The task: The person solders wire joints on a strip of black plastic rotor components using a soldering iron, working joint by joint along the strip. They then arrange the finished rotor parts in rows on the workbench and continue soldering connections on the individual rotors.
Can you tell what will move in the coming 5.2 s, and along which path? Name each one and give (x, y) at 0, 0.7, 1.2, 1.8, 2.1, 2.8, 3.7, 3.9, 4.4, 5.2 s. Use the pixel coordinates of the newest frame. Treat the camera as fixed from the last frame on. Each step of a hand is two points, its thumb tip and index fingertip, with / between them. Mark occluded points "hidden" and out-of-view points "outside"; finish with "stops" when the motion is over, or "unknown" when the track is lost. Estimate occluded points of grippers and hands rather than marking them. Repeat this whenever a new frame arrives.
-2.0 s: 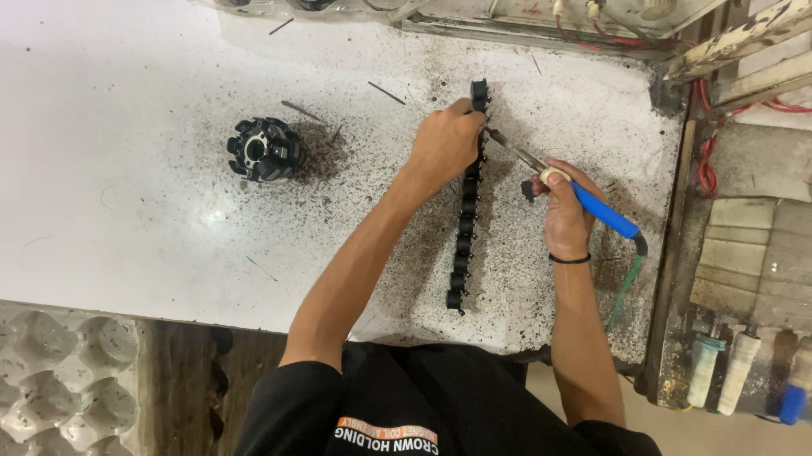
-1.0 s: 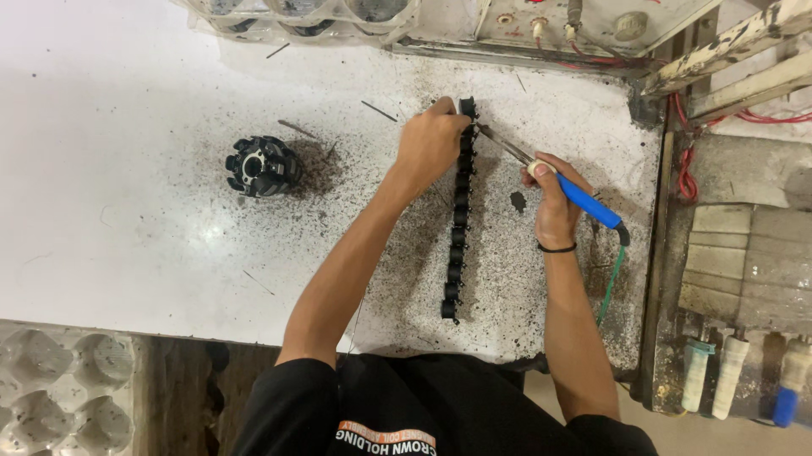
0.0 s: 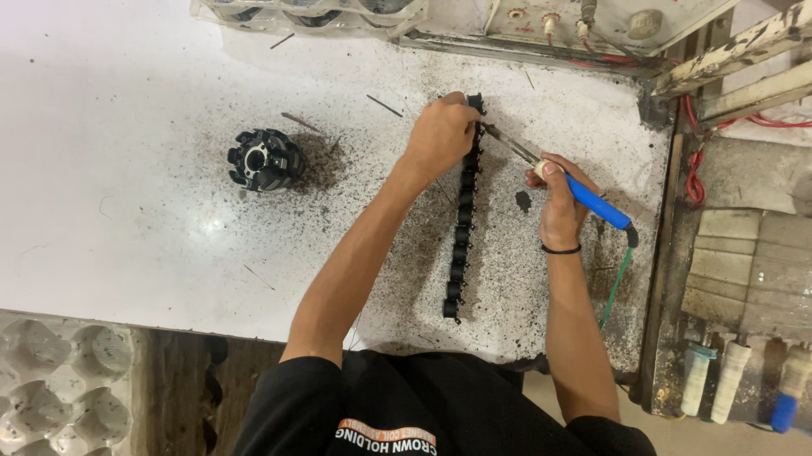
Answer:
blue-handled soldering iron: (566, 182) (565, 180) (579, 159) (565, 157) (564, 157) (563, 157) (562, 156) (565, 154) (586, 160) outside
left hand: (471, 121)/(476, 121) (471, 120)/(473, 119) (508, 67)/(520, 57) (465, 102)/(476, 97) (469, 97)/(476, 97) (472, 96)/(476, 97) (472, 96)/(475, 97) (473, 96)/(475, 96) (468, 91)/(471, 88) (391, 153)/(391, 150)
right hand: (551, 165)/(545, 155) (549, 163)/(544, 152) (566, 139)/(561, 128) (546, 138)/(542, 127) (547, 139)/(543, 127) (547, 139)/(542, 129) (544, 138)/(540, 126) (547, 136)/(543, 124) (572, 133)/(567, 120) outside/(738, 449)

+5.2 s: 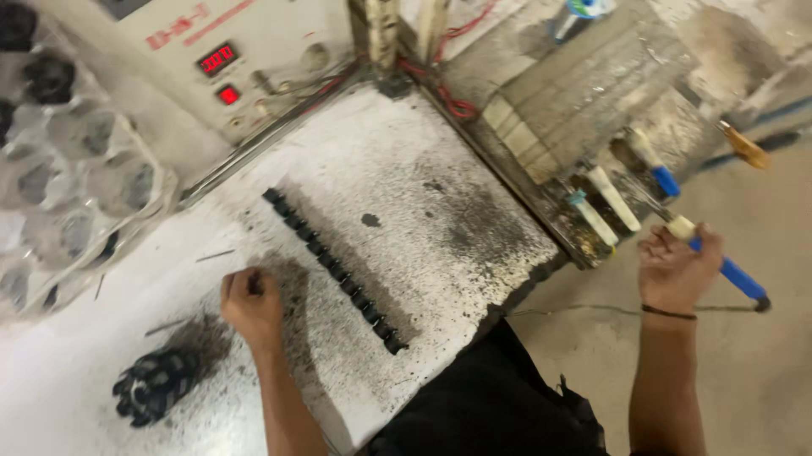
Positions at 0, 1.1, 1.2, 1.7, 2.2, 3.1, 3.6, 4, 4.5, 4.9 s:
blue-handled soldering iron: (704, 248) (630, 196) stops
test probes with red leads: hidden outside outside outside outside (406, 168) (542, 30) (489, 141) (454, 214) (453, 206)
left hand: (260, 274)/(258, 271) (248, 256)/(247, 251) (247, 252)/(247, 248) (246, 247)/(247, 245) (237, 252)/(244, 243) (374, 224)/(387, 228) (368, 239)/(377, 242) (364, 271)/(373, 264) (267, 358)/(255, 350) (272, 351)/(261, 348)
right hand: (708, 226)/(680, 226) (466, 17)/(453, 7) (461, 14)/(453, 6) (432, 23)/(433, 14) outside (412, 117)/(405, 117) unknown

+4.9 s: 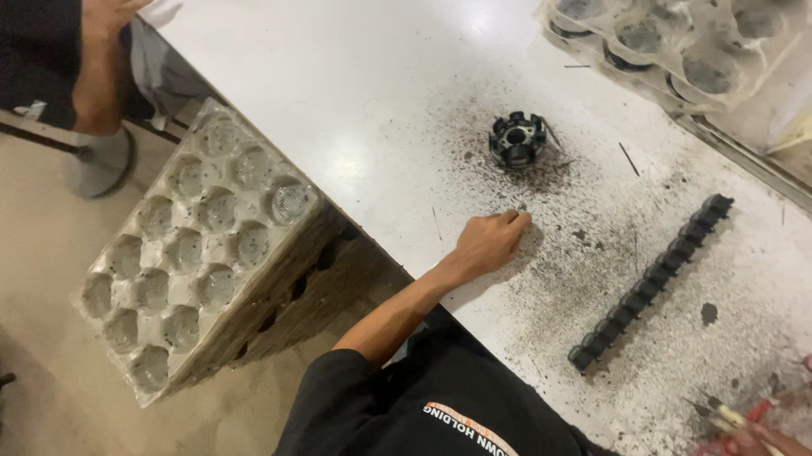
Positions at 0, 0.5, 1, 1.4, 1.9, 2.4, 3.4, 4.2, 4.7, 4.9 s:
test probes with red leads: (733, 418) (650, 447) (614, 407) (641, 420) (624, 390) (644, 382) (661, 360) (703, 348) (711, 328) (701, 315)
left hand: (518, 231)/(522, 220) (513, 235)/(508, 234) stops
right hand: (716, 400)/(722, 389) (636, 437)/(645, 429) (602, 404)/(608, 394) (631, 417)/(638, 406) (610, 383)/(615, 374) (633, 379)/(639, 369) (648, 354)/(649, 344) (685, 341)/(690, 334) (696, 323)/(699, 315) (687, 305)/(688, 300)

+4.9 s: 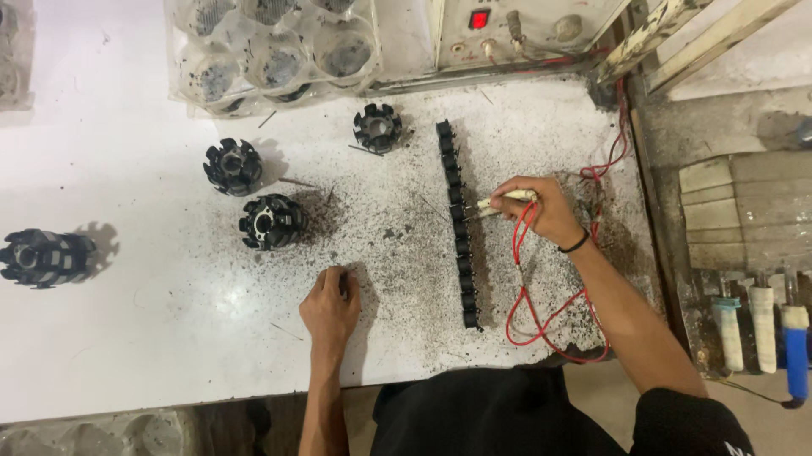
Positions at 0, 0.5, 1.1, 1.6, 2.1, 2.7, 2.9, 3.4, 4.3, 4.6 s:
test probes with red leads: (506, 200) (506, 186) (500, 166) (497, 147) (491, 131) (490, 111) (490, 114) hidden hidden hidden
thin solder wire: hidden hidden hidden hidden hidden hidden hidden (315, 370) (270, 320) (269, 322)
black toothed rotor: (377, 127) (377, 127) (377, 127) (377, 127) (377, 127) (377, 127) (377, 127) (377, 127) (377, 127) (359, 118)
left hand: (349, 273)/(346, 275) (349, 274)/(345, 278) (349, 272)/(345, 275) (349, 273)/(345, 276) (348, 271)/(345, 276) (348, 271)/(344, 273) (335, 276)/(336, 268) (372, 271)/(377, 256) (280, 355)/(282, 353) (281, 347)/(286, 338)
right hand: (493, 203)/(491, 198) (492, 189)/(489, 185) (488, 169)/(486, 165) (485, 151)/(484, 147) (480, 134)/(480, 130) (479, 114)/(480, 111) (485, 121)/(482, 114) unknown

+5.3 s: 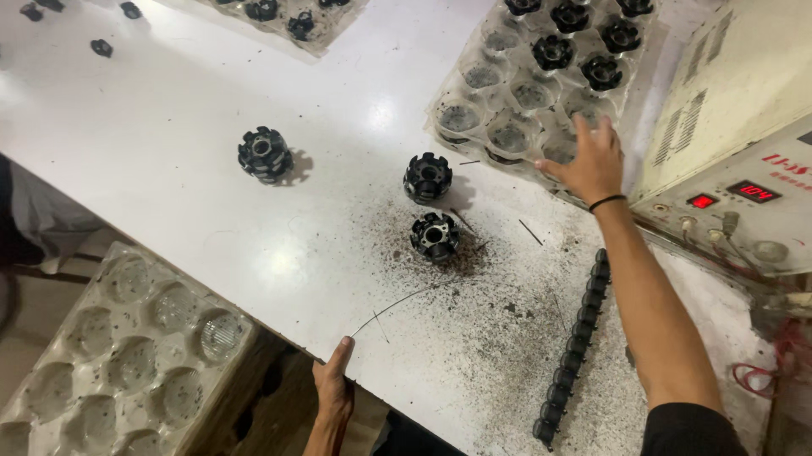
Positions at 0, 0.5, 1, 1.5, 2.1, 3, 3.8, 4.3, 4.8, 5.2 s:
strip of black plastic coil pieces: (576, 346) (576, 346) (576, 346) (574, 350) (550, 329) (532, 144) (591, 130) (588, 140) stops
clear plastic tray of rotors: (548, 79) (524, 64) (491, 60) stops
black rotor with bright metal hub: (434, 236) (434, 236) (434, 236) (434, 236) (434, 236) (434, 236) (434, 236) (434, 236) (452, 225) (467, 227)
black toothed rotor: (428, 174) (428, 174) (428, 174) (428, 174) (428, 174) (428, 174) (428, 174) (433, 176) (459, 183) (459, 183)
black toothed rotor: (261, 149) (261, 149) (261, 149) (261, 149) (261, 149) (261, 149) (261, 149) (261, 149) (266, 146) (413, 213)
stack of black rotors: (270, 161) (270, 161) (270, 161) (270, 161) (270, 161) (270, 161) (270, 161) (270, 161) (272, 153) (415, 221)
left hand: (347, 340)/(330, 335) (346, 342)/(328, 335) (435, 392)/(409, 334) (548, 434)/(563, 388) (530, 324)/(543, 302) (543, 359)/(547, 344) (610, 152)/(587, 105) (458, 191)/(442, 155) (301, 144)/(262, 115) (430, 225)/(405, 201)
right hand: (528, 165)/(559, 117) (490, 133)/(536, 107) (581, 281)/(556, 274) (596, 355)/(604, 301) (540, 357)/(552, 307) (518, 166)/(515, 149) (582, 293)/(594, 267) (487, 289)/(508, 233) (436, 253)/(444, 197) (452, 246)/(473, 203)

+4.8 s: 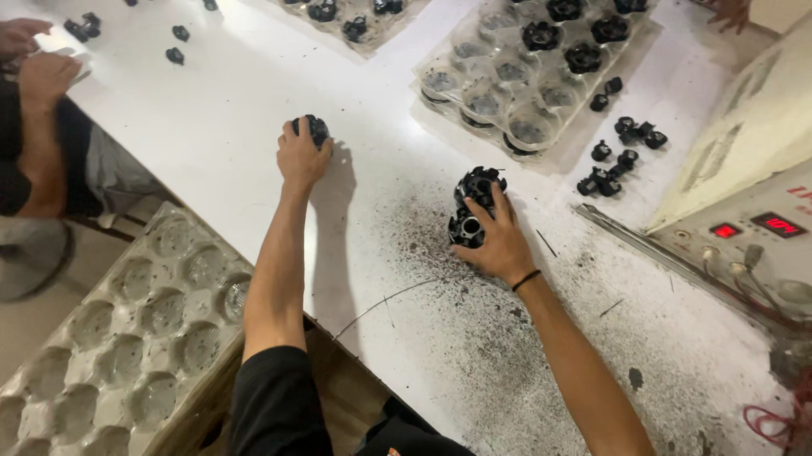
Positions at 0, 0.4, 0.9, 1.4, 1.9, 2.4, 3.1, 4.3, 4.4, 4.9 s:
black rotor with bright metal hub: (471, 227) (485, 231) (630, 346) (637, 376) (690, 313) stops
black toothed rotor: (308, 132) (435, 211) (528, 323) (594, 435) (661, 370) (674, 359) stops
stack of black rotors: (312, 139) (436, 219) (475, 239) stops
black toothed rotor: hidden hidden (530, 249) (530, 249) (530, 249) (569, 318) (633, 431) (652, 406) stops
black toothed rotor: hidden hidden hidden hidden hidden hidden (527, 250) outside outside outside
left hand: (340, 134)/(309, 103) (450, 225)/(428, 200) (511, 345)/(522, 327) (606, 397)/(630, 376) (672, 332)/(687, 314) (573, 276)/(561, 238) (591, 423)/(621, 423) outside outside (564, 339)/(572, 306)
right hand: (452, 253)/(467, 201) (468, 248)/(494, 210) (591, 342)/(648, 331) outside/(594, 449) (625, 380)/(649, 379) (634, 394)/(669, 374) (639, 420)/(651, 389) (627, 452)/(644, 429) outside outside

